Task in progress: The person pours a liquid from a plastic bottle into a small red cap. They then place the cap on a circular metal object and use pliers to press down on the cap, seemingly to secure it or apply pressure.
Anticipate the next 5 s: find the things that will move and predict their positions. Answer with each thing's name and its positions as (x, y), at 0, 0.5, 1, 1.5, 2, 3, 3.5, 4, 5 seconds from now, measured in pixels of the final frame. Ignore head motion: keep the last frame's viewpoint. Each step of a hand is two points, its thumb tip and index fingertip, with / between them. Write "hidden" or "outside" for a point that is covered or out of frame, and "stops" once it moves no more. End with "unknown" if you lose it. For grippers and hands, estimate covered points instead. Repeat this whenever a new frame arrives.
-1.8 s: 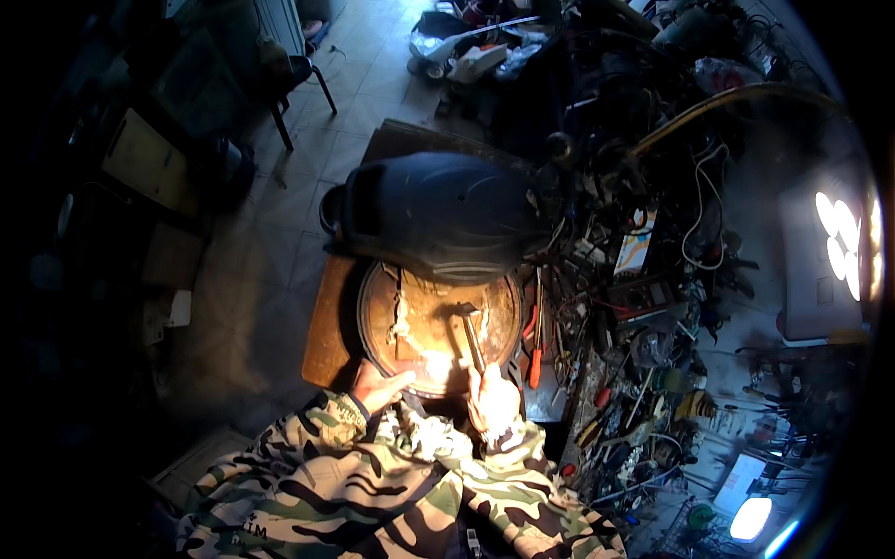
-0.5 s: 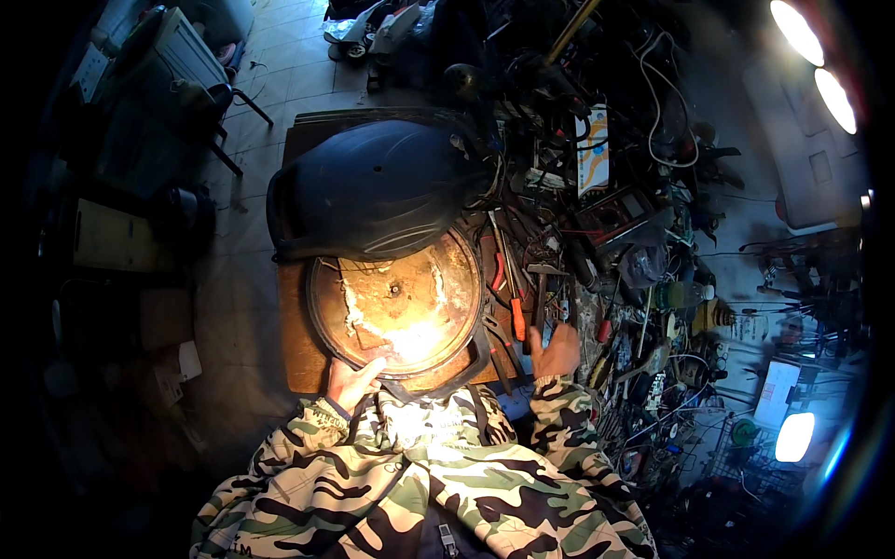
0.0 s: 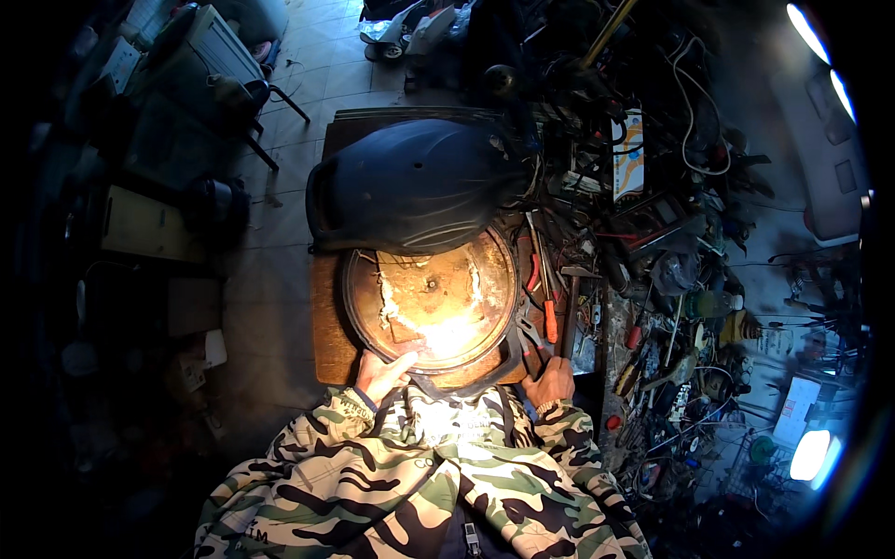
tongue-and-groove pliers: (533, 347) (578, 363) (468, 344) (444, 340) stops
left hand: (415, 355)/(406, 344) (400, 351)/(384, 345) (397, 345)/(365, 330) (398, 347)/(368, 330) (398, 348)/(369, 329) (400, 348)/(375, 324) unknown
right hand: (531, 379)/(552, 363) (574, 396)/(584, 380) (464, 381)/(450, 383) (450, 383)/(437, 377) (447, 382)/(432, 378) (449, 384)/(431, 373) (452, 383)/(433, 371) (447, 383)/(430, 370) (437, 396)/(413, 389)

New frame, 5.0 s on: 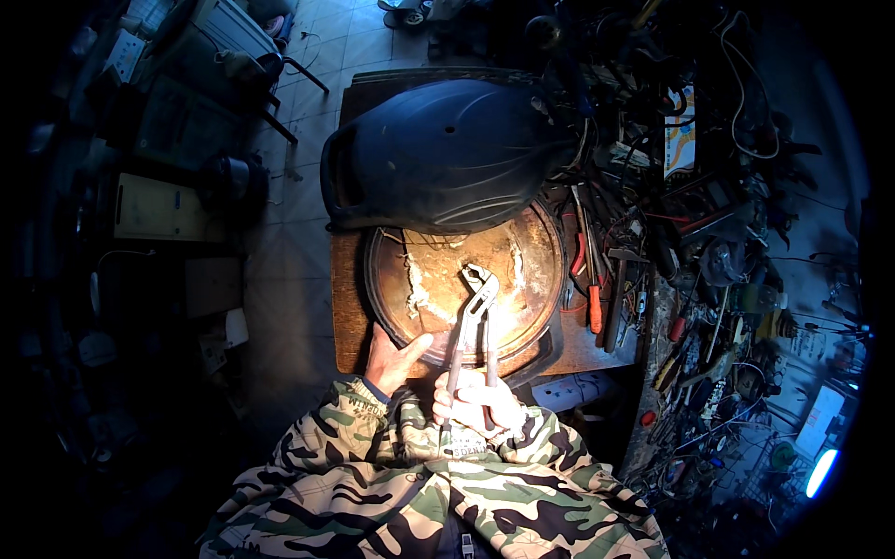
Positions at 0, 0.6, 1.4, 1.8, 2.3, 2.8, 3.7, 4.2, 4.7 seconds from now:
left hand: (425, 337)/(404, 307) (427, 338)/(411, 309) (393, 308)/(368, 304) (385, 276)/(368, 292) (380, 273)/(370, 295) stops

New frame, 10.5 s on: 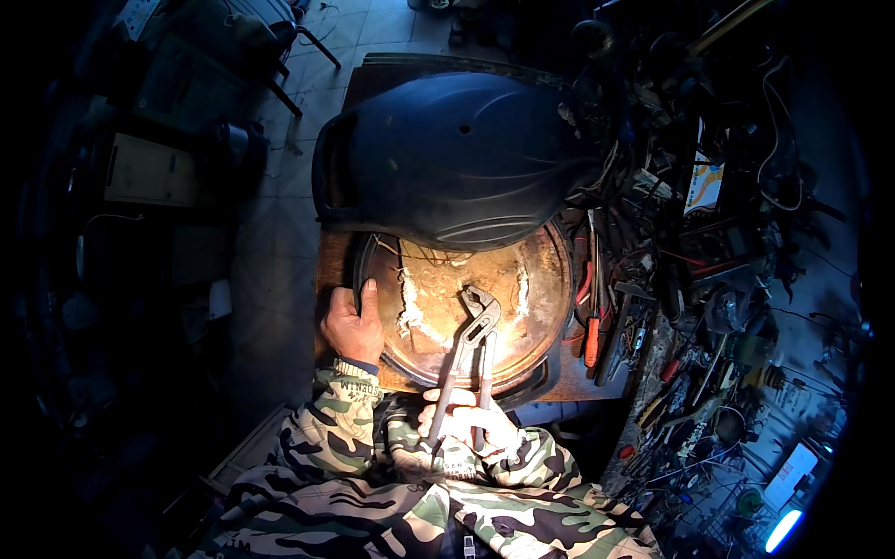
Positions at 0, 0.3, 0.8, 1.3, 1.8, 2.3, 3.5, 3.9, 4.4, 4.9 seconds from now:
right hand: (459, 416)/(429, 398) (460, 412)/(435, 392) (464, 418)/(432, 394) (459, 424)/(424, 399) (473, 422)/(443, 398) (469, 420)/(438, 401) (454, 408)/(437, 404) (455, 409)/(437, 404) (457, 412)/(438, 405) (461, 412)/(446, 409)

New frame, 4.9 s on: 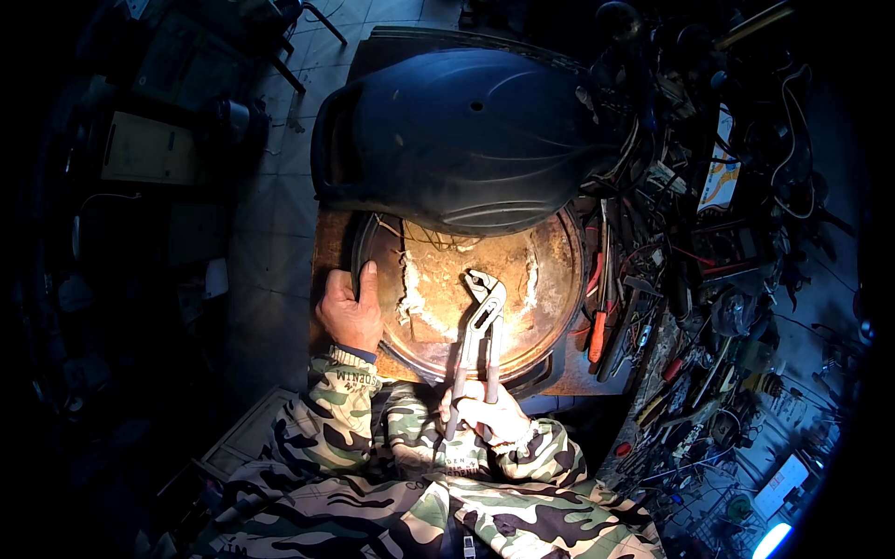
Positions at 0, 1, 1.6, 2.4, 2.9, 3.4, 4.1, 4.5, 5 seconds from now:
right hand: (461, 404)/(444, 400) (473, 407)/(451, 389) (480, 420)/(457, 403) (479, 413)/(458, 407) (480, 410)/(462, 410) (483, 409)/(469, 409) (489, 409)/(474, 410) (487, 416)/(454, 401) (491, 421)/(458, 398)

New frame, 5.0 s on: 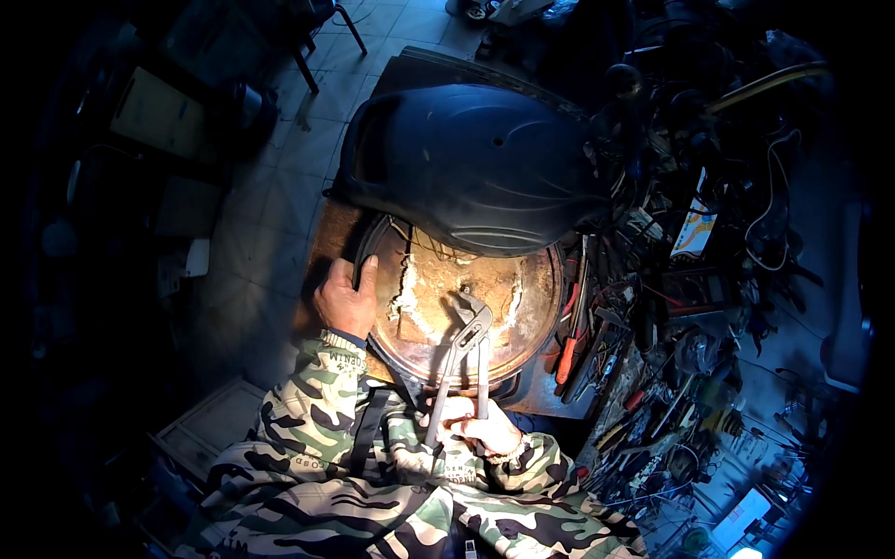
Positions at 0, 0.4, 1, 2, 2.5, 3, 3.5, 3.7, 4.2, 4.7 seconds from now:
tongue-and-groove pliers: (466, 361) (458, 356) (460, 356) (465, 356) (465, 354) (478, 351) (459, 384) (526, 383) (530, 407) (522, 394)
right hand: (463, 426)/(432, 403) (448, 419)/(418, 393) (447, 417)/(417, 395) (458, 427)/(424, 406) (452, 427)/(431, 415) (481, 423)/(451, 416) (467, 440)/(448, 418) (509, 431)/(504, 420) (509, 426)/(519, 423) (499, 414)/(514, 415)

